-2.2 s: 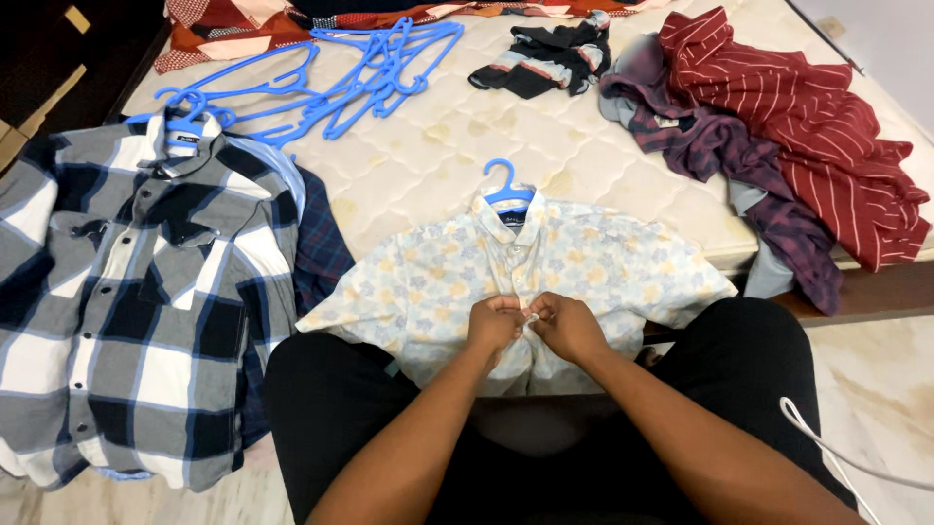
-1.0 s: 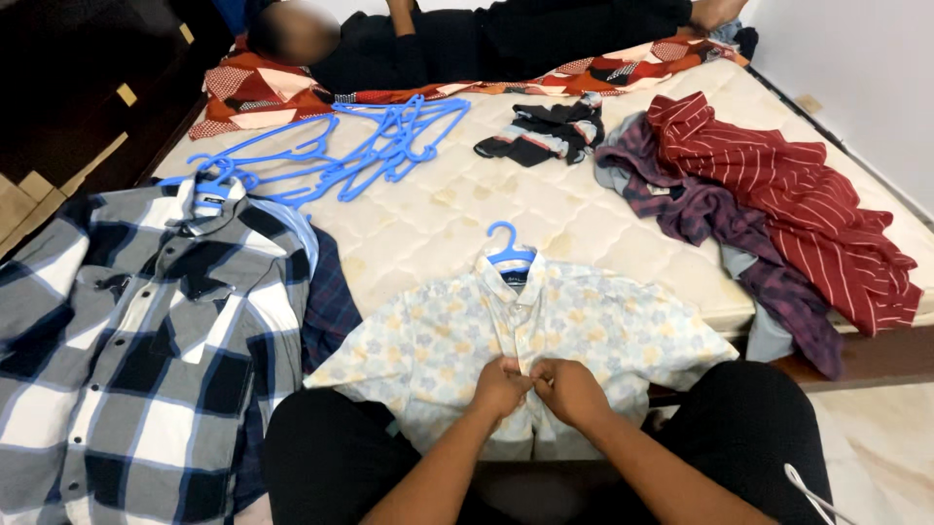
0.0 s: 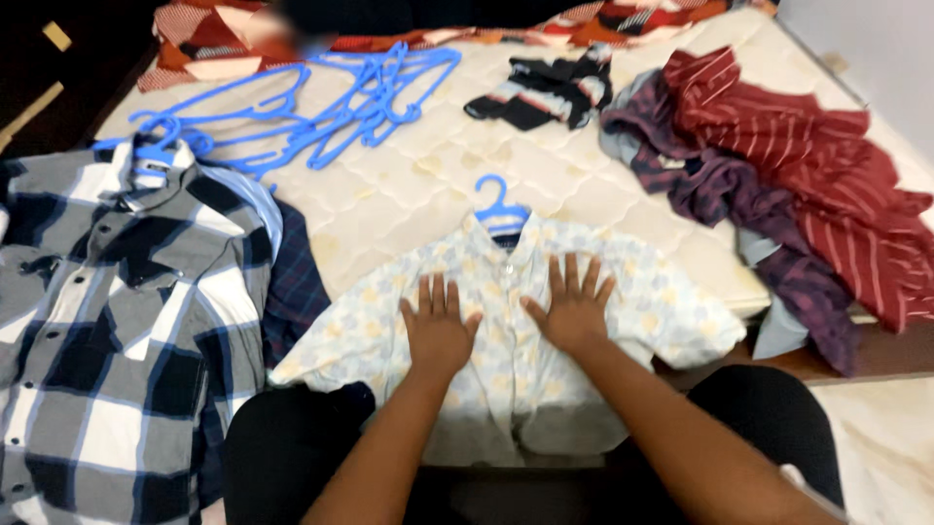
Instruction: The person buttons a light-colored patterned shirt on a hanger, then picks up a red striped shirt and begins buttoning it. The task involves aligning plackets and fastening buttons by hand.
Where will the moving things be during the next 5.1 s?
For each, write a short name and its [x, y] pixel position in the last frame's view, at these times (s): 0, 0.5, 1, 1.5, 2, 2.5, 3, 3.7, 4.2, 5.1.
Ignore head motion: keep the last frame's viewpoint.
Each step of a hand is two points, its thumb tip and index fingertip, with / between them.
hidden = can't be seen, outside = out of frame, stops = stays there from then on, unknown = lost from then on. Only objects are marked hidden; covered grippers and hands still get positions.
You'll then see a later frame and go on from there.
light floral shirt on a blue hanger: [506, 332] [513, 282] [515, 247] [516, 242] [531, 245] [516, 262] [512, 261] [515, 268] [513, 260] [527, 251]
left hand: [478, 314]/[451, 279] [476, 232]/[454, 206] [474, 174]/[456, 154] [474, 165]/[457, 152] [493, 243]/[470, 216] [463, 356]/[448, 316] [419, 334]/[385, 318] [366, 312]/[353, 327] [388, 334]/[380, 326] [399, 348]/[378, 326]
right hand: [523, 301]/[556, 257] [524, 230]/[552, 192] [517, 173]/[542, 148] unknown

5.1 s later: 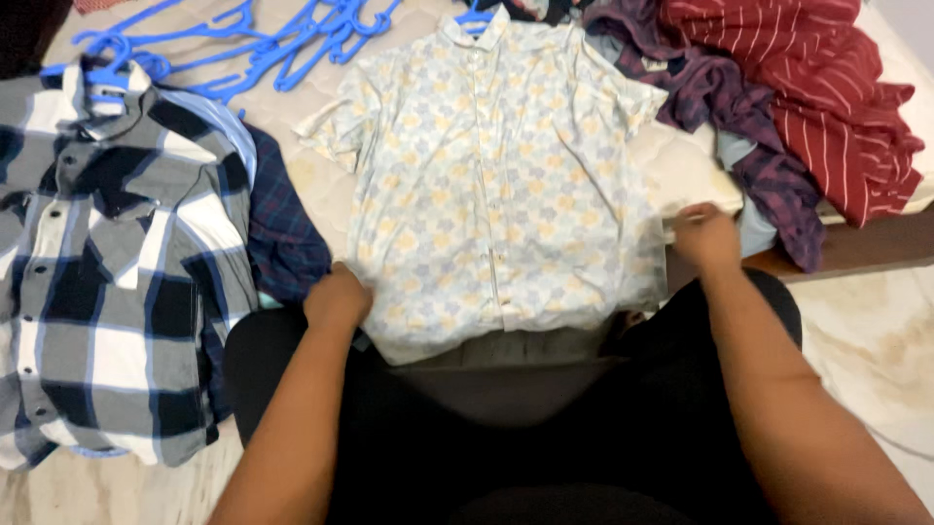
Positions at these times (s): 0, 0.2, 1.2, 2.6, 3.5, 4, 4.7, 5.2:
light floral shirt on a blue hanger: [490, 182] [491, 182] [481, 185] [487, 193] [487, 192] [487, 193] [489, 202] [488, 209]
left hand: [366, 292]/[342, 272] [390, 346]/[379, 323] [483, 288]/[480, 282] [479, 325]/[476, 323] [485, 304]/[485, 299] [489, 300]/[489, 300] [498, 297]/[494, 299] [498, 299]/[497, 301]
right hand: [679, 222]/[684, 219] [619, 261]/[620, 258] [528, 265]/[525, 267] [515, 308]/[513, 301] [504, 312]/[498, 303] [497, 305]/[498, 292] [502, 309]/[499, 303] [503, 307]/[502, 294]

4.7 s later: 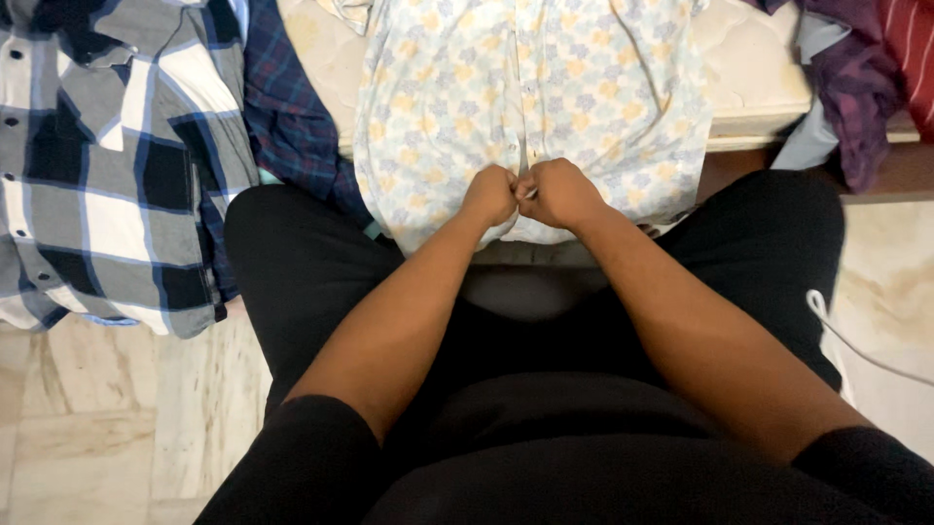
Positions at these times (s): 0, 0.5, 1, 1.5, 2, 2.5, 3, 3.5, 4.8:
light floral shirt on a blue hanger: [525, 76] [523, 83] [522, 94] [524, 98] [526, 110] [529, 107] [530, 100] [526, 81] [529, 60]
left hand: [519, 194]/[514, 196] [519, 197]/[518, 199] [523, 180]/[518, 188] [517, 188]/[517, 187] [526, 185]/[515, 191] [514, 183]/[521, 177] [511, 176]/[520, 169] [522, 190]/[524, 177] [521, 189]/[519, 179]
right hand: [525, 206]/[523, 198] [527, 204]/[528, 188] [522, 202]/[523, 176] [526, 193]/[525, 179] [525, 197]/[520, 178] [523, 198]/[520, 182] [525, 196]/[524, 186] [528, 186]/[532, 184] [533, 183]/[530, 180]

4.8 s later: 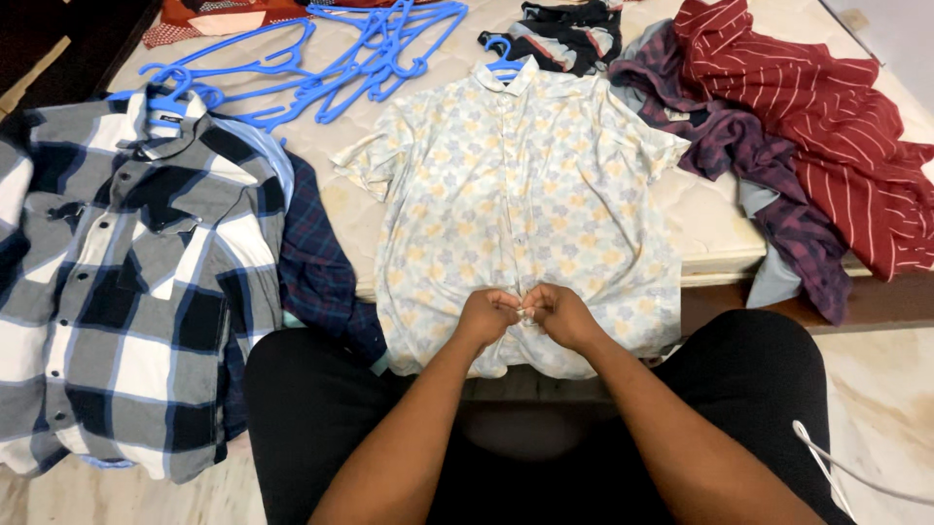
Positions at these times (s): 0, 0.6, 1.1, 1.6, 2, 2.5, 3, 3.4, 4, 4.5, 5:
left hand: [519, 316]/[516, 308] [525, 322]/[522, 313] [511, 316]/[522, 316] [510, 337]/[512, 323] [513, 329]/[518, 321] [513, 327]/[514, 329] [529, 316]/[526, 317] [519, 324]/[515, 324] [528, 321]/[525, 330] [530, 319]/[525, 334] [532, 330]/[529, 336]
right hand: [528, 311]/[526, 309] [530, 315]/[525, 309] [523, 325]/[517, 316] [540, 330]/[536, 325] [546, 329]/[541, 328] [539, 332]/[538, 320] [535, 332]/[531, 315] [531, 330]/[529, 323] [535, 326]/[538, 313] stops

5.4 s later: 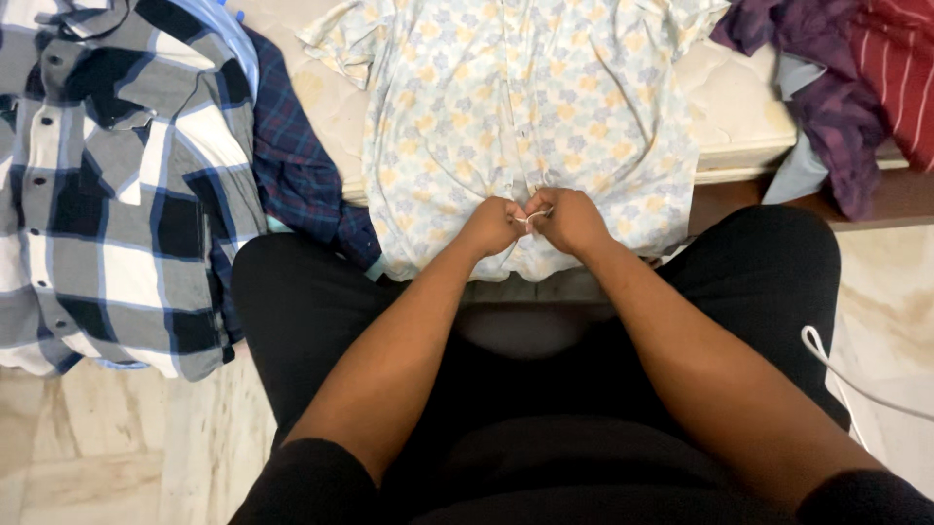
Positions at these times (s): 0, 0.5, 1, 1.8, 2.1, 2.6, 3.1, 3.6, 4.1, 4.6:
light floral shirt on a blue hanger: [522, 108] [520, 115] [517, 111] [519, 111] [515, 107] [514, 101] [506, 82] [508, 89] [515, 97] [512, 105]
left hand: [532, 228]/[525, 228] [524, 227]/[520, 230] [526, 228]/[527, 231] [518, 222]/[518, 227] [515, 227]/[515, 225] [496, 244]/[497, 242] [507, 190]/[499, 179] [500, 194]/[498, 194] stops
right hand: [533, 225]/[532, 214] [535, 218]/[534, 215] [536, 220]/[535, 215] [527, 224]/[537, 236] [517, 240]/[533, 236] [530, 223]/[534, 222] [523, 189]/[527, 184] [505, 187]/[531, 180] [526, 186]/[535, 178] [516, 186]/[534, 180]

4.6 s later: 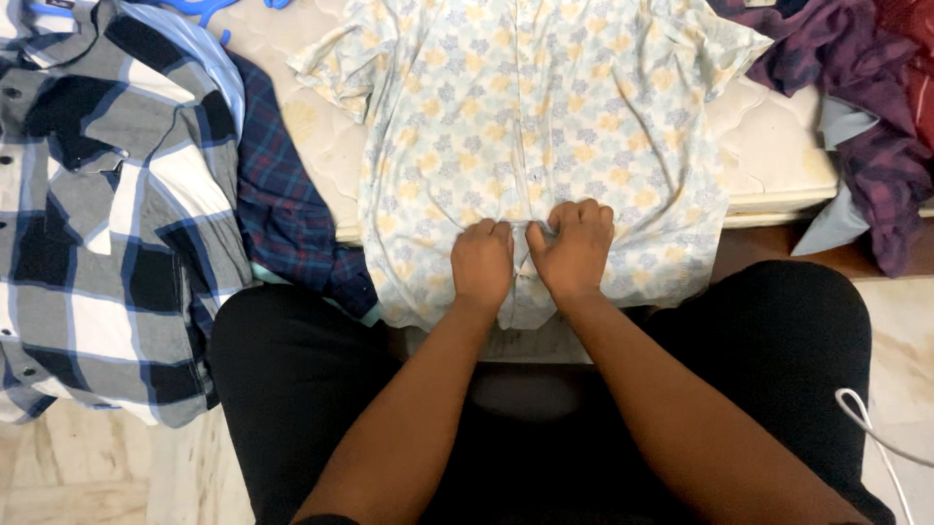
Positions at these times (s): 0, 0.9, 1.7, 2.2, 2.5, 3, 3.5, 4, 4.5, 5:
light floral shirt on a blue hanger: [531, 143] [529, 119] [528, 133] [527, 133] [528, 125] [527, 125] [530, 129] [529, 126] stops
left hand: [511, 235]/[506, 233] [520, 229]/[509, 234] [511, 234]/[509, 230] [507, 234]/[508, 228] [503, 230]/[506, 226] [522, 229]/[525, 220] [526, 227]/[527, 226] [523, 223]/[522, 219] stops
right hand: [533, 227]/[553, 224] [540, 225]/[554, 217] [547, 263]/[515, 235] [534, 243]/[532, 233] [539, 234]/[549, 218] [539, 232]/[545, 232] [559, 218]/[569, 213] [641, 186]/[654, 180] [533, 221]/[536, 220] [532, 225]/[533, 227]

